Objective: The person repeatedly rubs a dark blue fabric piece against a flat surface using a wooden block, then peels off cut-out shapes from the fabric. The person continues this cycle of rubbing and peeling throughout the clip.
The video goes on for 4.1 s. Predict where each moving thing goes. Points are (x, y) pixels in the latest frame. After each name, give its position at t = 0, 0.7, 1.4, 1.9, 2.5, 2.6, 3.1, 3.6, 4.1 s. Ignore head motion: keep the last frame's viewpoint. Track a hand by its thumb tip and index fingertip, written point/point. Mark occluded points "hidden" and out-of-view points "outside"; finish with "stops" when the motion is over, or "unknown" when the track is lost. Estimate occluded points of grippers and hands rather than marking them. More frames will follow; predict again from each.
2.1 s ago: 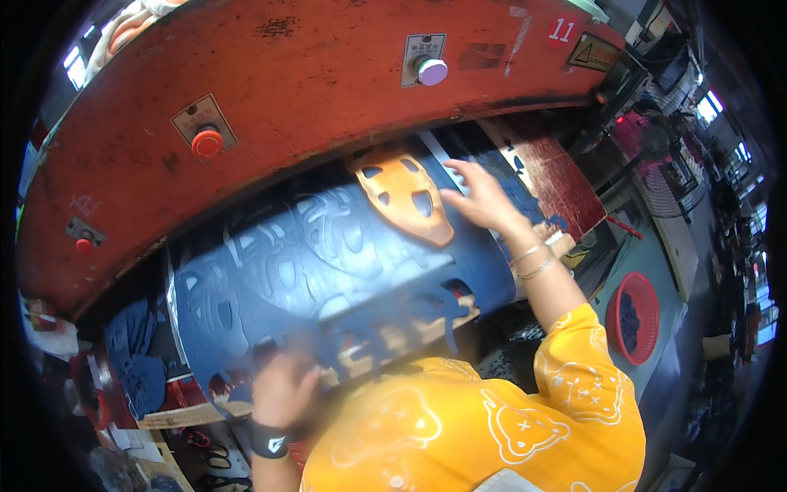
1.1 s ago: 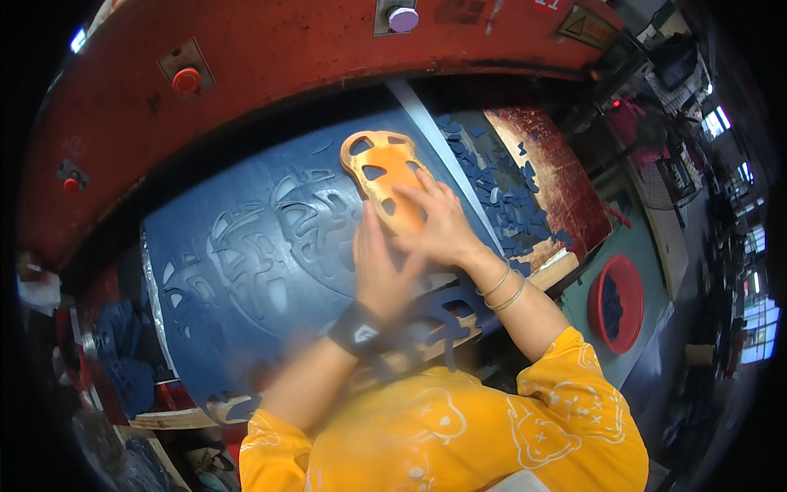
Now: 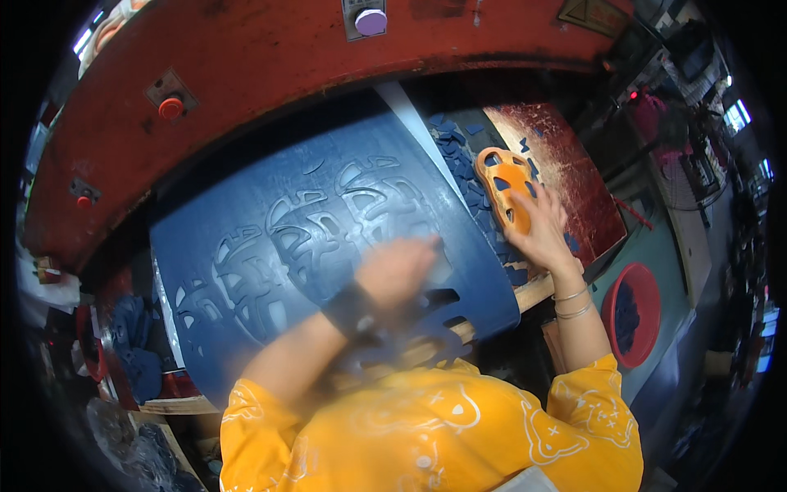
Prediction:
orange shoe-shaped cutting die: (508, 189) (516, 215) stops
bunch of dark blue fabric cut-outs: (396, 221) (368, 192) (315, 271) (293, 240) (282, 241) (281, 241) (284, 251) (280, 234) (287, 240)
left hand: (423, 266)/(426, 241) (349, 185)/(356, 179) (362, 331)/(387, 281) (268, 221)/(282, 196) (265, 221)/(281, 198) (262, 226)/(273, 203) (286, 250)/(285, 212) (293, 256)/(251, 205) (294, 266)/(277, 218)
right hand: (510, 231)/(517, 196) (383, 212)/(391, 198) (451, 228)/(447, 224) (378, 255)/(379, 229) (374, 264)/(374, 251) (377, 294)/(372, 262) (310, 280)/(322, 268) (310, 250)/(302, 228) (307, 260)/(313, 228)

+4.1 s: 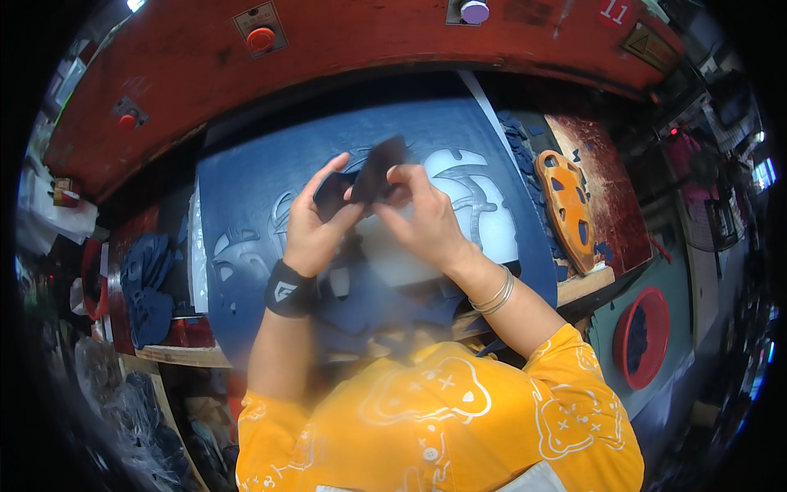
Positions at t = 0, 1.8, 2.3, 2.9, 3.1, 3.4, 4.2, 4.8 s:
bunch of dark blue fabric cut-outs: (362, 184) (351, 147) (323, 131) (316, 262) (344, 279) (338, 250) (254, 277) (259, 246)
left hand: (364, 211)/(353, 163) (361, 140)/(361, 133) (259, 125)/(272, 117) (303, 271)/(335, 236) (336, 312)/(374, 290) (329, 273)/(345, 235) (220, 290)/(230, 255) (234, 278)/(219, 249)
right hand: (377, 208)/(391, 176) (365, 182)/(373, 181) (464, 147)/(456, 170) (491, 173)/(485, 191) (473, 169)/(474, 183) (424, 200)/(428, 192) (388, 256)/(381, 247) (388, 243)/(385, 237)

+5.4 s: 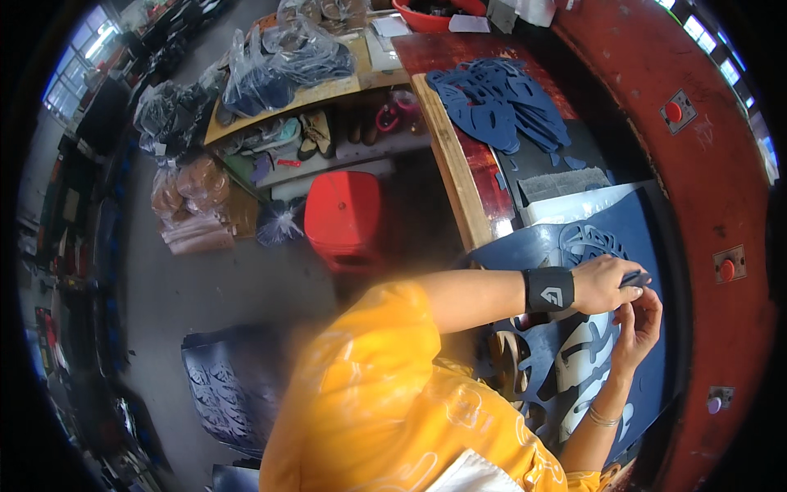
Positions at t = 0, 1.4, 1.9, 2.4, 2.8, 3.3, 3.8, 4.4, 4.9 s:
orange shoe-shaped cutting die: outside outside outside outside outside (590, 479) outside outside (638, 333)
large dark blue fabric sheet: (596, 330) (596, 330) (596, 330) (596, 330) (589, 339) (580, 343) (571, 346) stops
bunch of dark blue fabric cut-outs: (632, 279) (613, 226) (587, 60) (518, 98) stops
left hand: (635, 293)/(638, 279) (654, 239)/(661, 220) (626, 51)/(633, 48) (579, 143)/(602, 117) (589, 282)/(616, 258) unknown
right hand: (627, 303)/(638, 290) (639, 289)/(634, 290) (606, 354)/(603, 354) (590, 372)/(597, 366) (581, 432)/(605, 430) (557, 482)/(587, 484) outside outside (605, 362)/(639, 343)

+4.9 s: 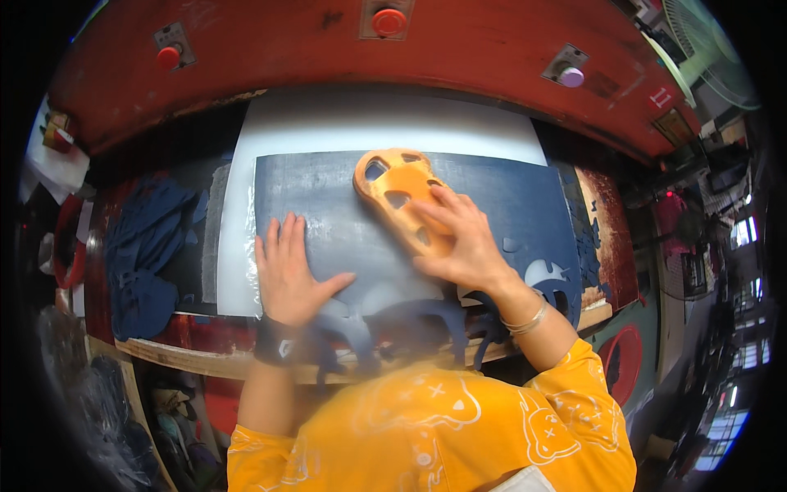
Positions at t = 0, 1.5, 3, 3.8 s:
orange shoe-shaped cutting die: (406, 205) (313, 225) (324, 217) (323, 212)
left hand: (343, 274)/(296, 220) (279, 263)/(262, 233) (252, 232)/(248, 188) (251, 230)/(246, 194)
right hand: (424, 262)/(420, 205) (345, 257)/(337, 202) (389, 293)/(382, 231) (420, 259)/(416, 209)

